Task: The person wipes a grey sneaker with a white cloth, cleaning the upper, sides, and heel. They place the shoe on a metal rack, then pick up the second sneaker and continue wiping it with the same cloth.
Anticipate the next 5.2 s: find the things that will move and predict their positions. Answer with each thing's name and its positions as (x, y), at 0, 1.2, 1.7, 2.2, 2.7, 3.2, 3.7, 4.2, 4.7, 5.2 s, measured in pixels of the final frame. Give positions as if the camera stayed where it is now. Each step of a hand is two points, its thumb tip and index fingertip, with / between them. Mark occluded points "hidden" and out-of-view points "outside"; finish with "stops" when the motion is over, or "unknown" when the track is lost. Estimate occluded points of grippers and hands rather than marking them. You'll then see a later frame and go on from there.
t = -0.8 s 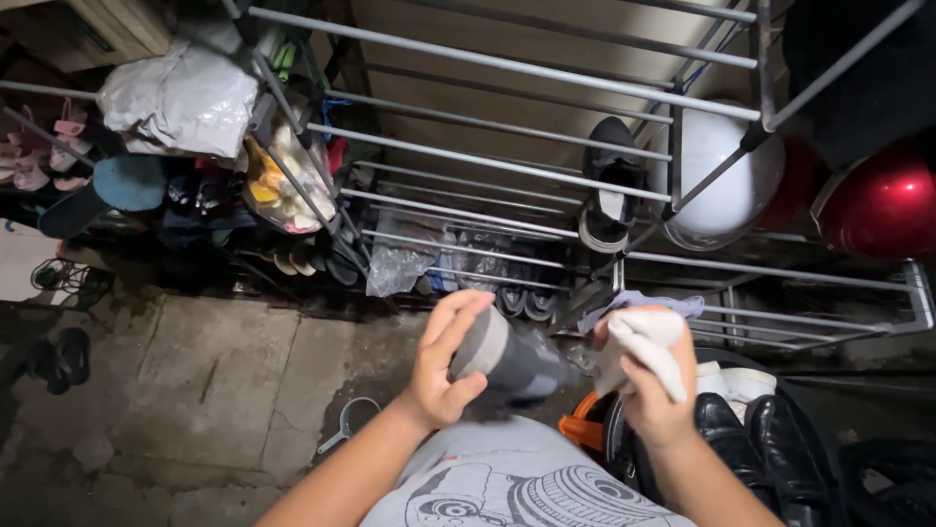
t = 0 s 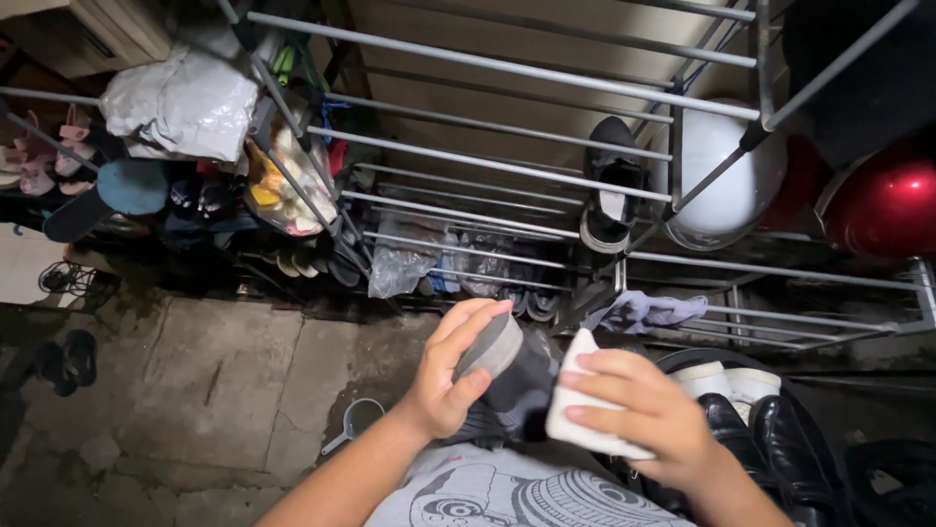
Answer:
grey sneaker: (509, 378) (492, 375) (494, 373) (488, 365) (496, 359) (490, 359) (497, 356) (499, 358) (491, 344) (495, 354)
folded white cloth: (588, 398) (541, 381) (561, 355) (534, 357) (566, 335) (535, 346) (572, 330) (540, 339) (588, 339) (573, 380)
left hand: (484, 372)/(509, 307) (497, 351)/(519, 294) (495, 338)/(513, 287) (495, 319)/(513, 277) (497, 312)/(513, 271) (504, 311)/(522, 273) (501, 313)/(514, 272) (507, 316)/(522, 274) (478, 296)/(498, 254) (492, 290)/(517, 261)
right hand: (626, 458)/(570, 414) (544, 426)/(522, 414) (554, 397)/(530, 385) (513, 403)/(494, 394) (552, 383)/(535, 371) (523, 393)/(501, 384) (577, 367)/(547, 357) (559, 388)/(520, 365) (599, 363)/(574, 340) (569, 390)/(560, 357)

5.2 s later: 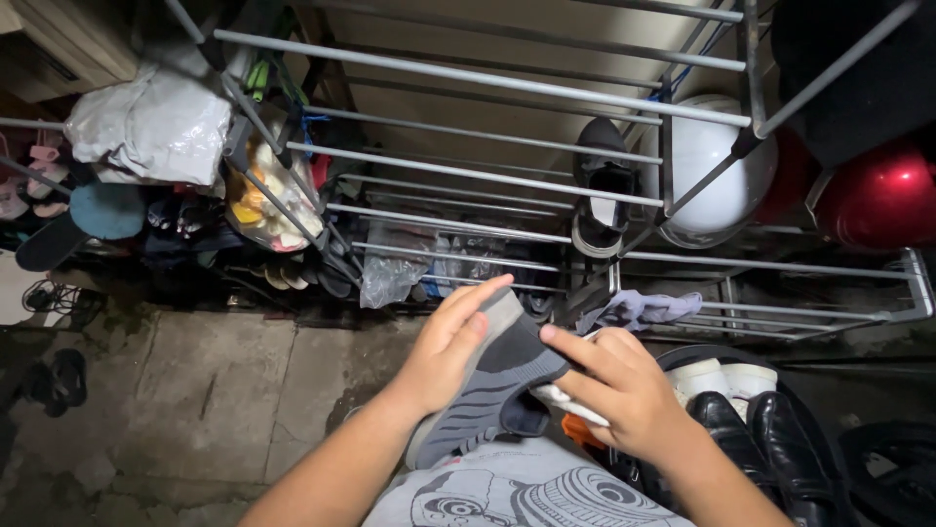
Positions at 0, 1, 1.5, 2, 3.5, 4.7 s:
grey sneaker: (490, 378) (507, 382) (506, 360) (509, 381) (502, 331) (464, 311)
folded white cloth: (570, 403) (587, 316) (540, 385) (566, 326) (527, 391) (570, 386)
left hand: (484, 312)/(509, 278) (519, 368)/(511, 327) (499, 343)/(489, 308) (509, 350)/(516, 318) (476, 317)/(486, 307) (430, 319)/(449, 308)
right hand: (567, 414)/(556, 378) (589, 335)/(580, 314) (548, 432)/(519, 412) (552, 375)/(555, 335) (529, 443)/(500, 422) (558, 427)/(566, 381)

